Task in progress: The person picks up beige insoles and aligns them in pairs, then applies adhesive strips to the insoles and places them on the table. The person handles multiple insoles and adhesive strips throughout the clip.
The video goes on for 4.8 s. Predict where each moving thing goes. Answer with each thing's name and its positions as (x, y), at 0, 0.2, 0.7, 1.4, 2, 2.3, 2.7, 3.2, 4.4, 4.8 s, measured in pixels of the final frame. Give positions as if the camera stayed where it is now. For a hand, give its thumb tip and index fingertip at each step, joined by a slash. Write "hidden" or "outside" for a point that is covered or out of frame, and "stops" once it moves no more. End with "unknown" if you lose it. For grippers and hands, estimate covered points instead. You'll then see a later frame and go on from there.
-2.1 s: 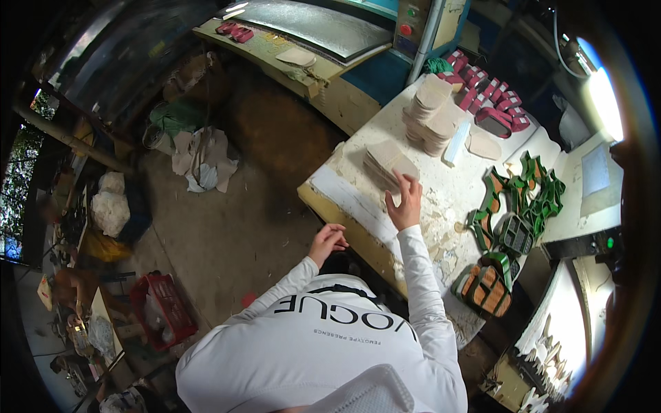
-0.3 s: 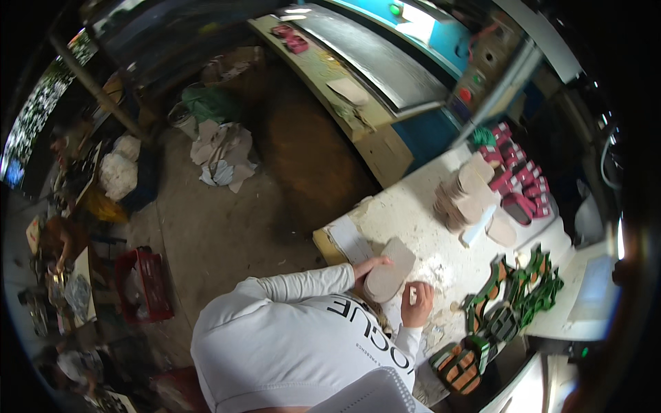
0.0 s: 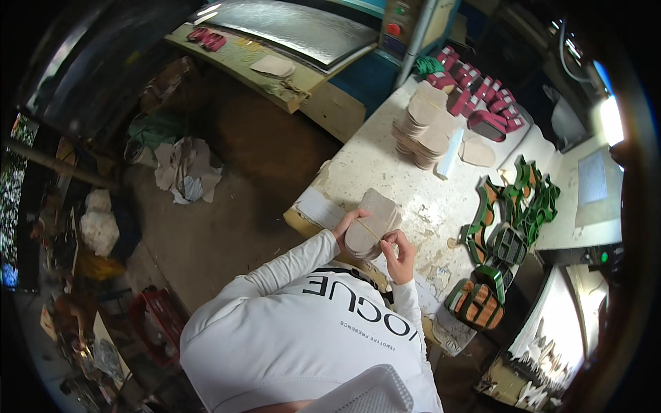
stack of beige insoles: (371, 223) (375, 215) (365, 196) (395, 241) (398, 248) stops
yellow rubber band: (369, 229) (368, 235) (384, 256) (423, 312) (410, 323) (405, 342) (389, 238) (393, 233) hidden hidden
beige perforated insole: hidden hidden hidden hidden hidden hidden hidden (370, 237) (385, 242) (435, 255)
left hand: (366, 211)/(385, 221) (364, 202)/(379, 208) (342, 183)/(354, 184) (376, 234)/(374, 216) (368, 234)/(363, 208) (367, 233)/(363, 208) (368, 233)/(356, 220) (369, 226)/(361, 225) (375, 229)/(377, 224) (371, 220)/(379, 214)
right hand: (383, 243)/(387, 248) (373, 250)/(379, 259) (391, 241)/(394, 252) (407, 336)/(401, 297) (407, 375)/(400, 371) (405, 391)/(401, 382) (371, 250)/(372, 236) (369, 237)/(378, 226) (389, 245)/(395, 234) (444, 260)/(449, 251)

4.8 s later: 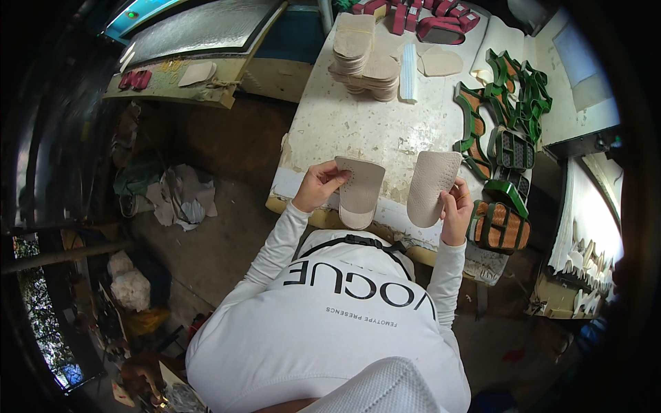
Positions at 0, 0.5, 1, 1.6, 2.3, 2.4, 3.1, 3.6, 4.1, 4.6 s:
beige perforated insole: (431, 188) (397, 189) (388, 195) (391, 202) (400, 179) (410, 177) (374, 189) (382, 179) (402, 177) (409, 172)
beige perforated insole: (359, 186) (354, 185) (348, 182) (348, 188) (356, 180) (361, 183) (355, 188) (362, 161) hidden hidden
left hand: (346, 177)/(352, 168) (341, 176)/(348, 164) (361, 188)/(362, 169) (364, 199)/(367, 187) (340, 160)/(356, 161) (338, 157)/(357, 161) (350, 159)/(369, 168) (349, 163)/(358, 163) (344, 184)/(334, 178) (348, 176)/(350, 186)
right hand: (442, 190)/(444, 179) (413, 191)/(415, 181) (400, 192)/(403, 183) (401, 199)/(402, 188) (415, 182)/(415, 170) (425, 179)/(425, 166) (392, 187)/(393, 168) (403, 184)/(404, 171) (415, 183)/(417, 172) (354, 197)/(362, 173)

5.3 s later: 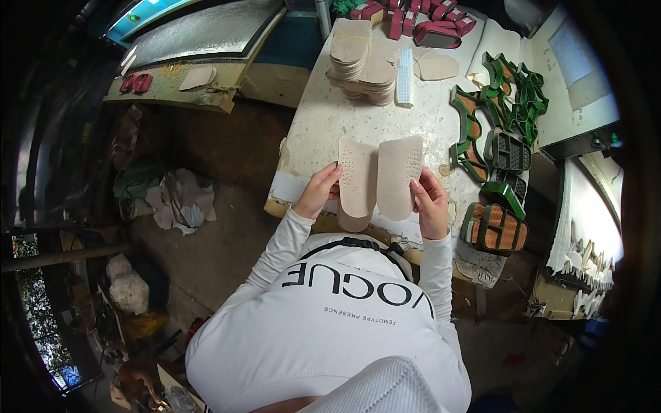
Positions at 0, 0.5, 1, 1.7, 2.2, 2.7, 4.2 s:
beige perforated insole: (399, 177) (367, 184) (400, 180) (397, 174) (399, 170) (393, 173) (401, 171)
left hand: (339, 168)/(350, 165) (354, 178)/(362, 170) (335, 174)/(344, 170) (341, 188)/(335, 183) (348, 186)/(339, 181) (347, 184)/(340, 185) (355, 180)/(351, 189)
right hand: (413, 181)/(412, 165) (386, 187)/(390, 165) (413, 184)/(418, 173) (392, 191)/(408, 162) (396, 189)/(410, 162) (388, 187)/(402, 160) (362, 193)/(363, 167)

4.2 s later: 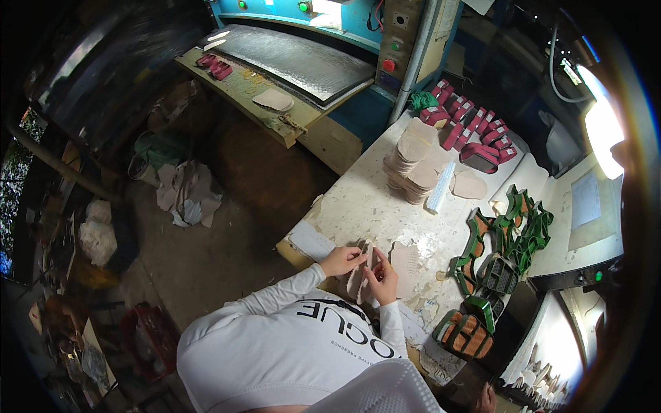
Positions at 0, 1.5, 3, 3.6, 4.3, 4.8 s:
beige perforated insole: (368, 269) (434, 277) (421, 271) (416, 271) (424, 265) (424, 265)
beige perforated insole: (356, 268) (370, 252) (374, 252) hidden hidden hidden
left hand: (366, 256)/(358, 262) (362, 242)/(369, 241) (370, 253)/(376, 258) (350, 240)/(355, 239) (349, 261)/(347, 262) (352, 264)/(344, 258)
right hand: (367, 269)/(377, 249) (425, 280)/(430, 267) (400, 269)/(408, 257) (410, 275)/(422, 267) (363, 276)/(387, 254) (357, 274)/(368, 255)

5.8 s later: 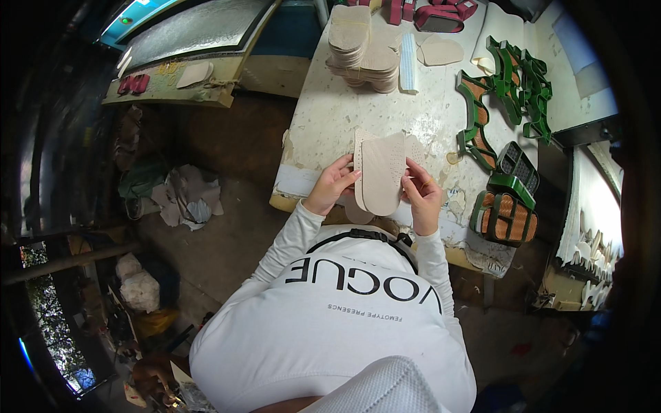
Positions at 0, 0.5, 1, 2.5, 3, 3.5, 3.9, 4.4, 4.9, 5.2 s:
beige perforated insole: (383, 174) (388, 168) (412, 162) (411, 150) (411, 150) (411, 150) hidden hidden hidden hidden
beige perforated insole: (360, 169) (368, 148) hidden hidden hidden hidden hidden hidden hidden hidden
beige perforated insole: hidden hidden (362, 188) (411, 184) (382, 177) (385, 169) (413, 161) (413, 154) stops
beige perforated insole: hidden hidden hidden (365, 186) (359, 186) (382, 140) hidden hidden hidden hidden
beige perforated insole: hidden hidden hidden hidden hidden hidden (360, 186) (362, 180) (420, 164) (379, 170)
left hand: (358, 172)/(362, 156) (360, 171)/(365, 156) (340, 171)/(336, 163) (361, 176)/(357, 162) (348, 155)/(363, 152) (354, 159)/(359, 144) (341, 168)/(336, 163) (351, 172)/(353, 175) (343, 160)/(351, 159) (351, 157)/(360, 153)
right hand: (404, 178)/(406, 160) (408, 181)/(410, 164) (405, 184)/(423, 157) (417, 183)/(419, 168) (400, 174)/(400, 157) (409, 180)/(410, 163) (413, 175)/(420, 159) (359, 191)/(364, 163) (429, 163)/(427, 147) (397, 168)/(397, 149)

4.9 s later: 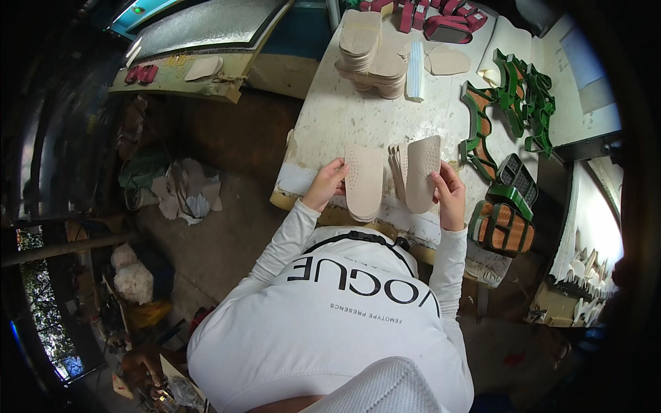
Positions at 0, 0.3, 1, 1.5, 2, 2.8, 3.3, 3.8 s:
yellow rubber band: hidden hidden hidden (422, 203) hidden hidden (438, 192) (398, 189)
beige perforated insole: (422, 173) (382, 177) (418, 183) (380, 198) (423, 204) (431, 177) (417, 175) (418, 173)
left hand: (347, 165)/(354, 165) (355, 162)/(364, 159) (353, 172)/(361, 167) (365, 188)/(368, 173) (342, 205)/(346, 197) (356, 186)/(342, 160) (355, 180)/(347, 171) (366, 179)/(359, 173)
right hand: (431, 173)/(430, 158) (400, 176)/(401, 158) (437, 183)/(439, 168) (398, 204)/(401, 186) (435, 213)/(437, 199) (449, 189)/(449, 178) (407, 195)/(434, 171) (371, 199)/(381, 177)

